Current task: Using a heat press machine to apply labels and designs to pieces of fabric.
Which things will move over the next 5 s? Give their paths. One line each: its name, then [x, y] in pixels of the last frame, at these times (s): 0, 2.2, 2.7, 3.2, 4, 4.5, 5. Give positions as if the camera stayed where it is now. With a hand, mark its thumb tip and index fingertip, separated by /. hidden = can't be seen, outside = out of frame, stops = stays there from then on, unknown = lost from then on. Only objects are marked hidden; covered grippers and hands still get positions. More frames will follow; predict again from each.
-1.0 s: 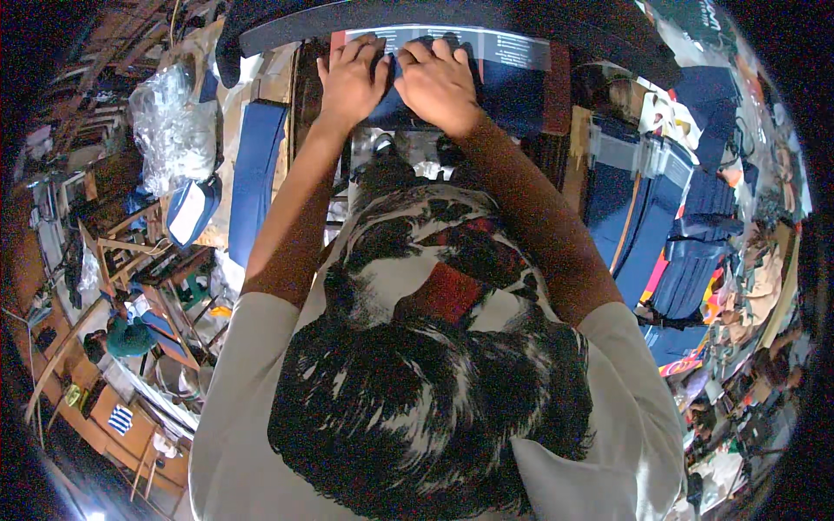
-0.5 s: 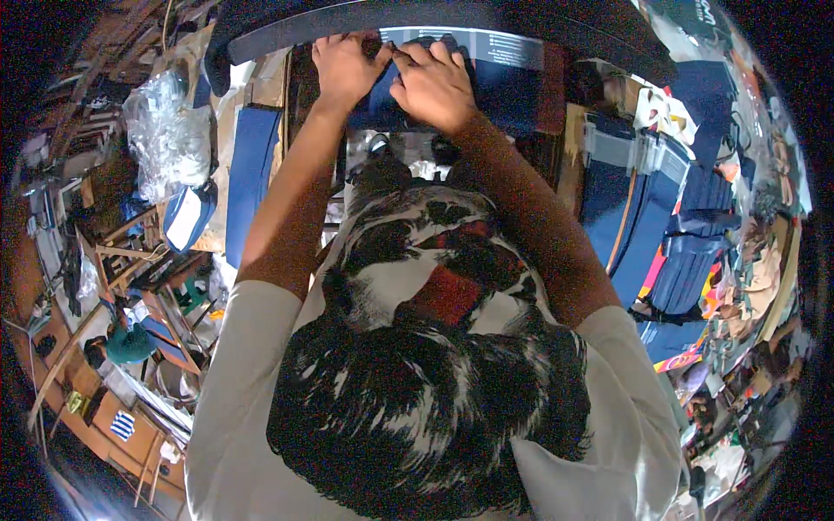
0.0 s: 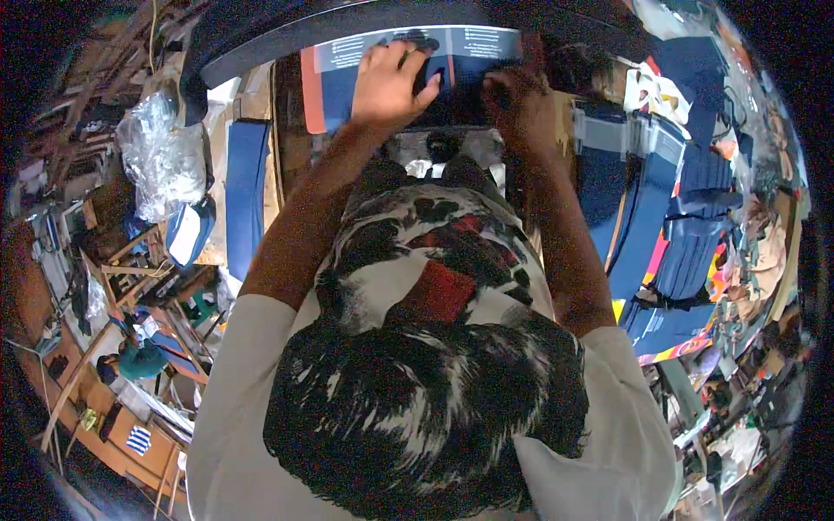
heat press lid with cloth-wrapped handle: [410, 13] hidden [334, 45] [383, 41] [403, 36] [425, 30] [415, 23]
navy fabric strip with label: [427, 104] [416, 126] stops
navy fabric strip with label: [476, 89] [500, 103] [500, 103] hidden hidden hidden hidden
left hand: [434, 78]/[423, 55] [358, 235]/[349, 231] [324, 266]/[310, 271] [347, 277]/[320, 276] [328, 267]/[310, 270] [323, 263]/[306, 270] [323, 263]/[310, 270]

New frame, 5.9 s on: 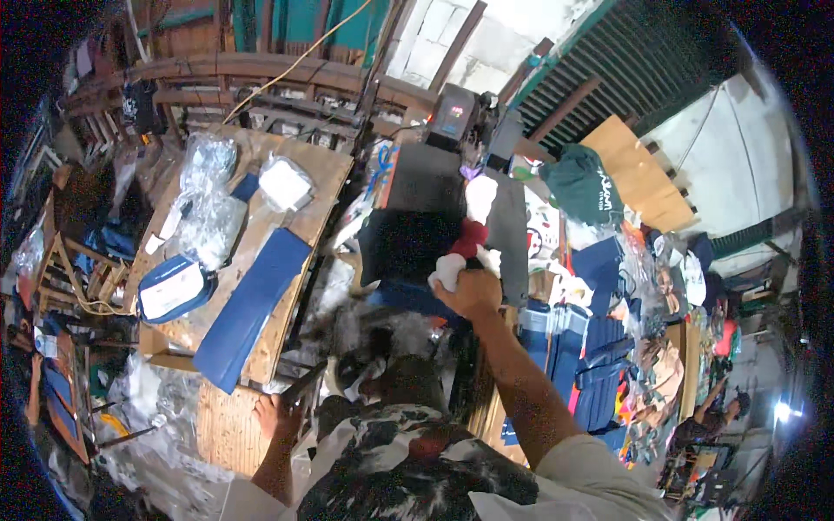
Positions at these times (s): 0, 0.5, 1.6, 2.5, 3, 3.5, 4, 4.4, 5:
heat press lid with cloth-wrapped handle: [446, 228] [449, 225] [453, 232] [446, 227] [453, 228] [470, 181] [499, 193] [491, 201] [491, 201]
navy fabric strip with label: [387, 298] [387, 298] [387, 298] [387, 298] [387, 298] [387, 298] [398, 280] [370, 267] [409, 314]
left hand: [298, 405]/[276, 402] [292, 405]/[274, 400] [392, 315]/[387, 311] [415, 256]/[409, 249] [418, 256]/[415, 246] [326, 328]/[320, 310] [376, 296]/[378, 297] [348, 242]/[367, 243] [383, 297]/[396, 292]
right hand: [436, 283]/[463, 284] [436, 285]/[461, 291] [431, 283]/[458, 292] [434, 295]/[451, 304] [453, 305]/[476, 301] [581, 85]/[597, 61] [632, 91]/[653, 74] [456, 294]/[463, 289] [410, 344]/[413, 319]

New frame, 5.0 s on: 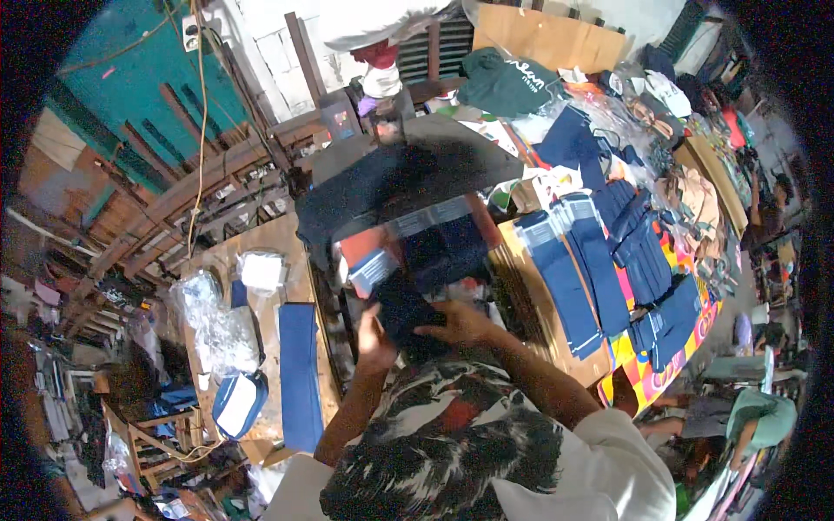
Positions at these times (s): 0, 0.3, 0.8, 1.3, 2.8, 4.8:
navy fabric strip with label: [404, 313] [420, 298] [436, 303] [429, 303] [465, 282] [490, 283]
navy fabric strip with label: [427, 255] [427, 255] [427, 255] [431, 284] [473, 278] [495, 281]
navy fabric strip with label: [465, 244] [465, 244] [465, 244] [465, 244] [458, 259] [491, 283]
left hand: [383, 308]/[392, 296] [389, 250]/[391, 235] [429, 311]/[419, 305] [431, 305]/[413, 294] [465, 293]/[457, 288] [477, 252]/[491, 252]
right hand: [419, 336]/[416, 311] [440, 315]/[447, 299] [452, 307]/[454, 299] [446, 325]/[441, 319] [483, 288]/[486, 290] [513, 290]/[509, 277]

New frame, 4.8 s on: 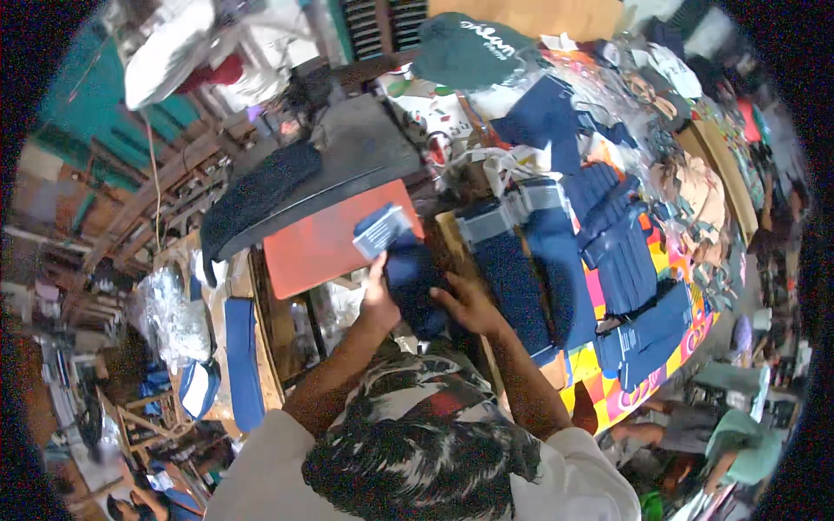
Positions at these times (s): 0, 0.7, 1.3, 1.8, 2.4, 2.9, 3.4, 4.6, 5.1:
navy fabric strip with label: [413, 284] [555, 253] stops
navy fabric strip with label: [413, 284] [555, 253] [547, 245] [547, 245] [547, 245] [547, 245] [547, 245] [547, 245] hidden
navy fabric strip with label: [413, 284] [555, 253] [547, 245] [547, 245] [547, 245] [547, 245] [547, 245] [547, 245] hidden
plain navy fabric strip: [242, 362] [242, 362] [242, 362] [213, 371] [195, 378] [196, 376] [195, 371] [197, 372] [101, 389]
plain navy fabric strip: hidden hidden hidden hidden [249, 370] [249, 366] [248, 364] [244, 358] [203, 342]
plain navy fabric strip: hidden hidden hidden hidden [249, 370] [249, 366] [248, 364] [244, 358] [203, 342]
left hand: [389, 252]/[411, 250] [510, 231]/[497, 213] [285, 346]/[275, 347] [261, 340]/[244, 338] [259, 338]/[249, 333] [253, 337]/[251, 334] [260, 346]/[251, 337] [247, 339]/[244, 340] [204, 364]/[170, 337]
right hand: [433, 295]/[437, 277] [578, 287]/[576, 287] [541, 279]/[546, 269] [442, 336]/[436, 330] [438, 320]/[427, 310] [425, 307]/[424, 306] [453, 316]/[454, 315] [414, 311]/[417, 308] [287, 354]/[277, 329]

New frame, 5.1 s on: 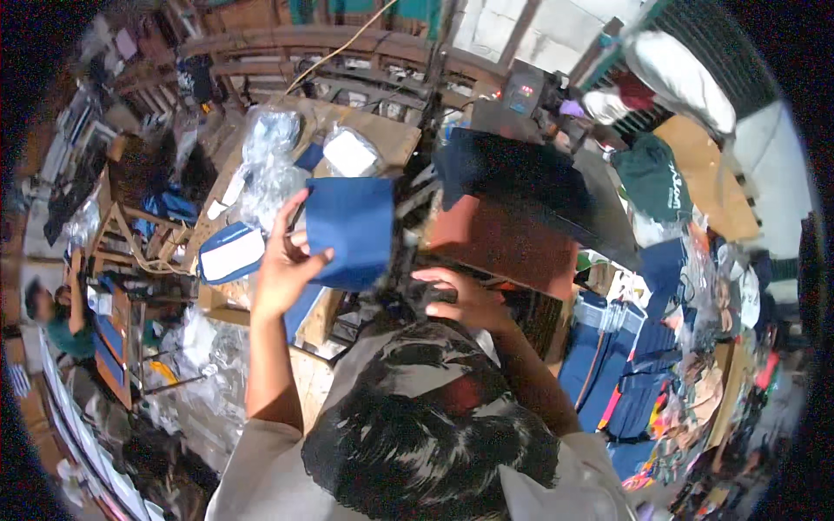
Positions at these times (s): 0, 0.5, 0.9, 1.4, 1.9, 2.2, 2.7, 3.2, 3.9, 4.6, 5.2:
plain navy fabric strip: [349, 234] [468, 301] [490, 255] [484, 257] [490, 255] [487, 254] [515, 261] [515, 262] [515, 260] [518, 259] [545, 275]
plain navy fabric strip: [349, 234] [477, 303] [496, 257] [490, 259] [497, 258] [493, 257] [478, 249] [475, 249] [489, 243] [496, 237] [486, 240]
plain navy fabric strip: [349, 234] [464, 300] [485, 253] [480, 256] [482, 252] [481, 251] [510, 258] [510, 259] [510, 257] [509, 254] [509, 250]
left hand: [329, 256]/[304, 194] [433, 270]/[442, 274] [464, 254]/[464, 255] [450, 268]/[446, 271] [466, 241]/[466, 238] [451, 256]/[449, 263] [440, 250]/[437, 261] [439, 250]/[436, 260] [459, 254]/[468, 242] [488, 261]/[497, 244] [488, 261]/[495, 244]
right hand: [424, 311]/[419, 277] [473, 295]/[466, 294] [491, 251]/[489, 254] [483, 273]/[496, 281] [494, 247]/[498, 246] [490, 253]/[497, 258] [518, 264]/[521, 271] [516, 261]/[520, 273] [515, 262]/[522, 268] [522, 265]/[529, 267] [544, 275]/[550, 278]

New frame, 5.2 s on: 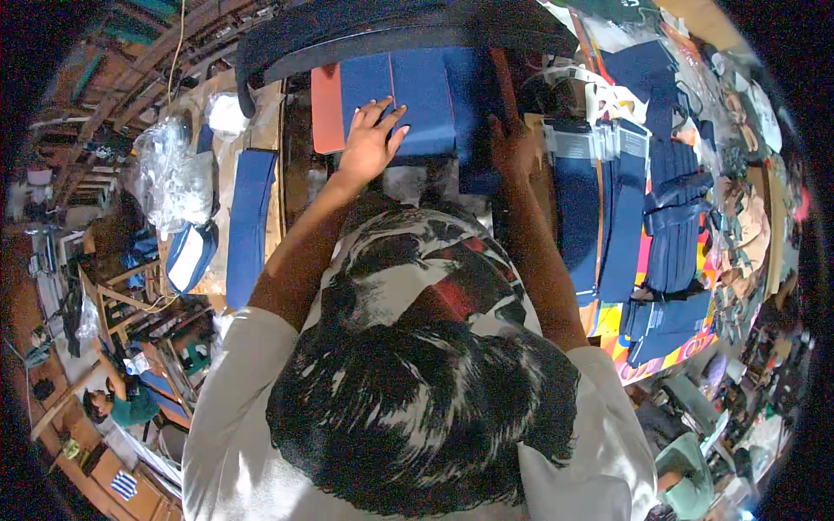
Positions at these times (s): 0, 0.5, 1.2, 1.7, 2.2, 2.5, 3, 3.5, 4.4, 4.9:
plain navy fabric strip: [424, 107] [424, 107] [420, 101] [424, 95] [411, 118] stops
left hand: [406, 130]/[404, 108] [405, 130]/[403, 109] [444, 116]/[458, 98] [458, 122]/[458, 100] [262, 136]/[256, 136] [266, 128]/[246, 119] [257, 122]/[245, 111] [258, 118]/[243, 110] [252, 116]/[249, 116] [242, 121]/[242, 120]

